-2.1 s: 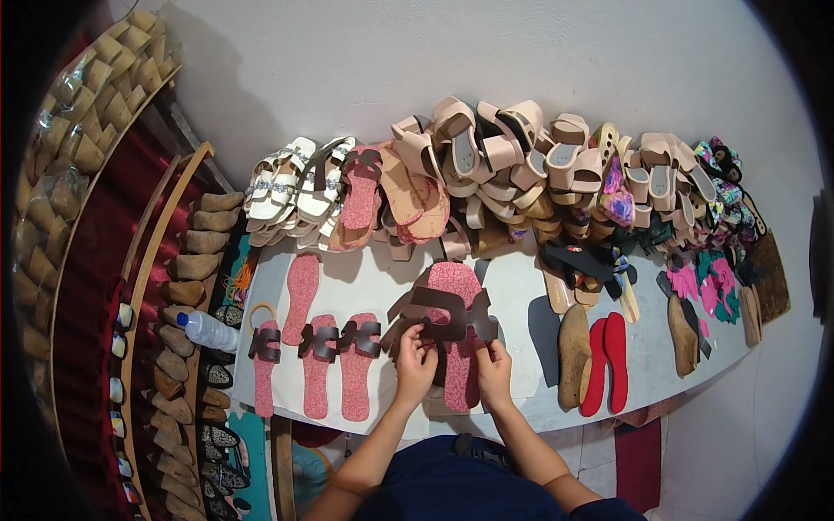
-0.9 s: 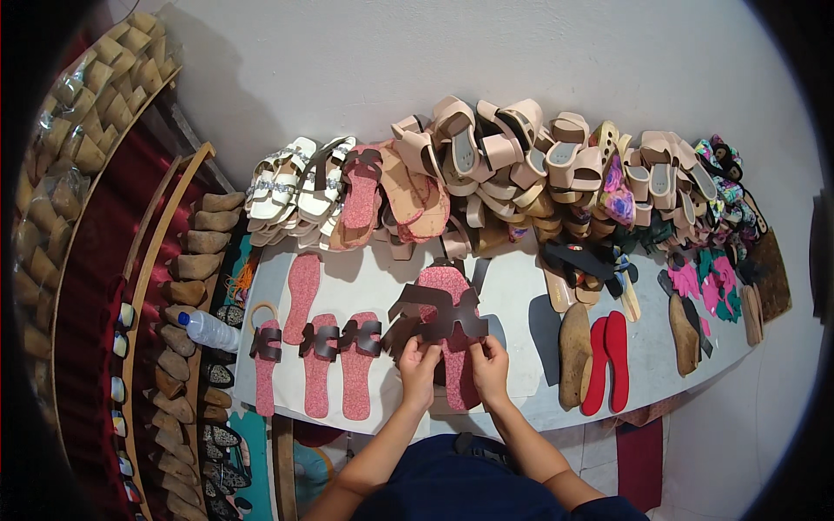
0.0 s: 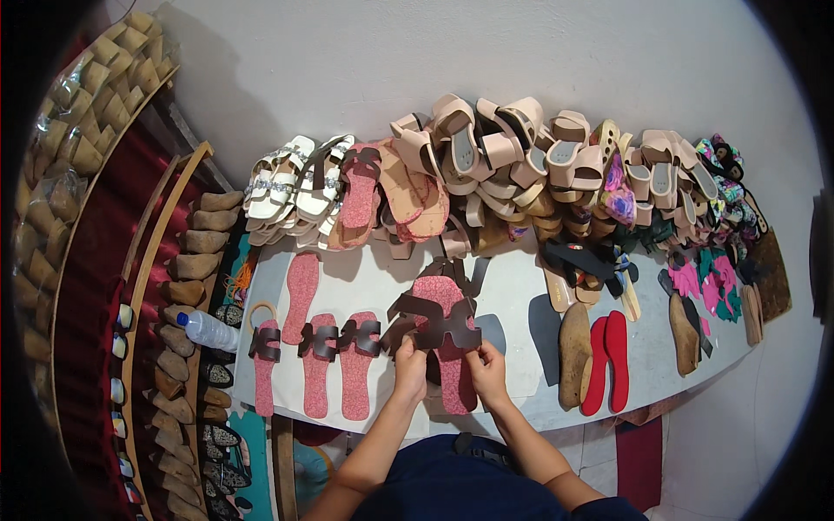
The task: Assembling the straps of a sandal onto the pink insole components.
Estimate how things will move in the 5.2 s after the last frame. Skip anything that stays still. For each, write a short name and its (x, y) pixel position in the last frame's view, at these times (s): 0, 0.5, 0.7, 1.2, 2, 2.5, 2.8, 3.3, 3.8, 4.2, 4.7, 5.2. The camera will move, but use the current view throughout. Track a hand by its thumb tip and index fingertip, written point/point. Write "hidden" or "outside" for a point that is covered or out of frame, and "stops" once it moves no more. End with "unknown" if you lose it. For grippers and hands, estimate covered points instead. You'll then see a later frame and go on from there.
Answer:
pink insole: (448, 344) (463, 344) (465, 345) (459, 345) (455, 346) (449, 348) (450, 349) (443, 353) (399, 349) (375, 349) (321, 333) (321, 338)
dark brown H-shaped strap: (438, 323) (451, 323) (452, 324) (452, 324) (445, 325) (442, 327) (443, 324) (444, 318) (396, 318) (368, 318) (312, 302) (313, 305)
left hand: (429, 339)/(430, 328) (405, 315)/(413, 309) (405, 311)/(411, 309) (415, 314)/(422, 308) (423, 325)/(428, 313) (420, 326)/(428, 315) (420, 325)/(426, 320) (426, 375)/(431, 366) (392, 385)/(392, 373) (371, 382)/(372, 371) (314, 365)/(315, 354) (311, 363)/(312, 352)
right hand: (469, 348)/(466, 353) (483, 347)/(482, 351) (483, 348)/(485, 354) (478, 347)/(481, 355) (471, 348)/(472, 354) (465, 350)/(463, 356) (468, 348)/(468, 358) (461, 348)/(461, 359) (417, 349)/(417, 359) (388, 362)/(378, 357) (364, 369)/(381, 348) (398, 344)/(399, 324)

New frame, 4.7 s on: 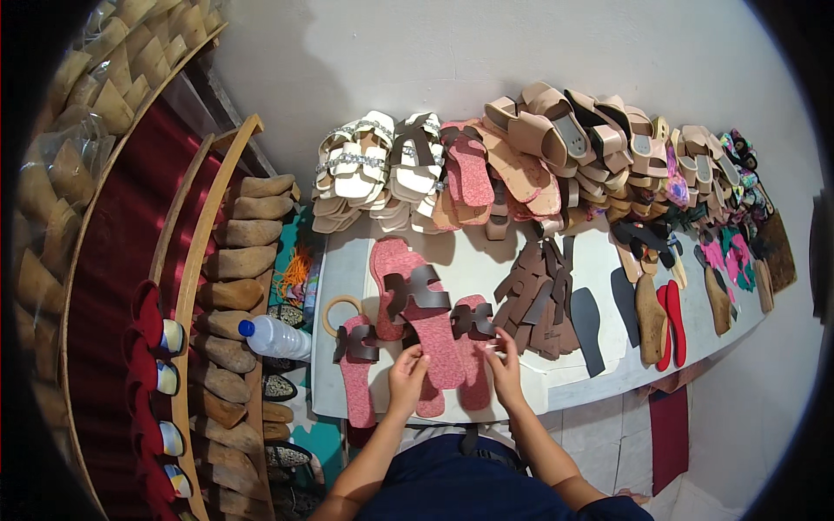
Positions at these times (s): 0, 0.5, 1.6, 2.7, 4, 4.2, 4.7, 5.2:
pink insole: (431, 323) (427, 329) (455, 320) (425, 347) (417, 348) (418, 348) (423, 349) (481, 368)
dark brown H-shaped strap: (417, 290) (415, 293) (451, 289) (421, 311) (410, 315) (411, 316) (417, 317) (472, 333)
left hand: (428, 359)/(424, 347) (419, 358)/(416, 346) (435, 353)/(437, 343) (390, 343)/(383, 331) (404, 338)/(401, 325) (403, 337)/(398, 325) (409, 342)/(409, 330) (465, 373)/(461, 365)
right hand: (486, 353)/(495, 329) (504, 325)/(506, 304) (466, 346)/(460, 344) (438, 365)/(435, 360) (426, 366)/(426, 363) (426, 367)/(425, 366) (434, 372)/(431, 367) (497, 386)/(493, 374)

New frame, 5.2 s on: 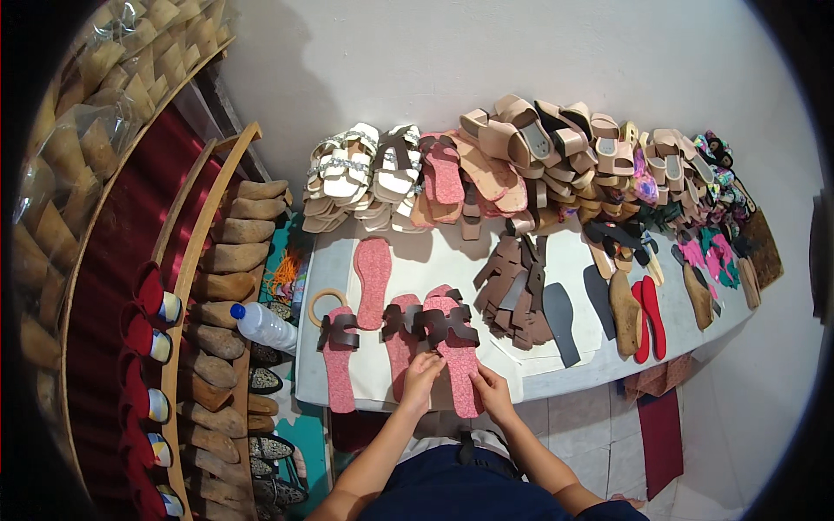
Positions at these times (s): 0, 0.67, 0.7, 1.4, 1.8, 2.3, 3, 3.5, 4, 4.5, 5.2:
pink insole: (457, 357) (466, 363) (465, 361) (459, 340) stops
pink insole: (373, 281) (373, 281) (373, 281) (373, 281) (376, 277) (371, 283) (375, 276) (386, 298) (481, 302) (510, 317) (512, 317)
dark brown H-shaped strap: (516, 292) (516, 292) (516, 292) (516, 292) (516, 292) (516, 292) (516, 292) (516, 292) (517, 288) (528, 265) (552, 247)
left hand: (441, 360)/(438, 352) (454, 369)/(450, 362) (453, 366)/(447, 359) (400, 333)/(400, 323) (367, 296)/(364, 281) (367, 294)/(361, 284) (369, 283)/(369, 285) (365, 294)/(403, 293) (469, 287)/(496, 294) (490, 299)/(522, 307) (498, 292)/(525, 296)
right hand: (472, 374)/(470, 363) (482, 375)/(483, 365) (480, 373)/(482, 363) (439, 328)/(442, 308) (380, 293)/(393, 282) (382, 279)/(390, 272) (388, 276)/(394, 270) (406, 303)/(408, 293) (517, 288)/(530, 275) (542, 262)/(541, 258) (568, 239)/(558, 232)

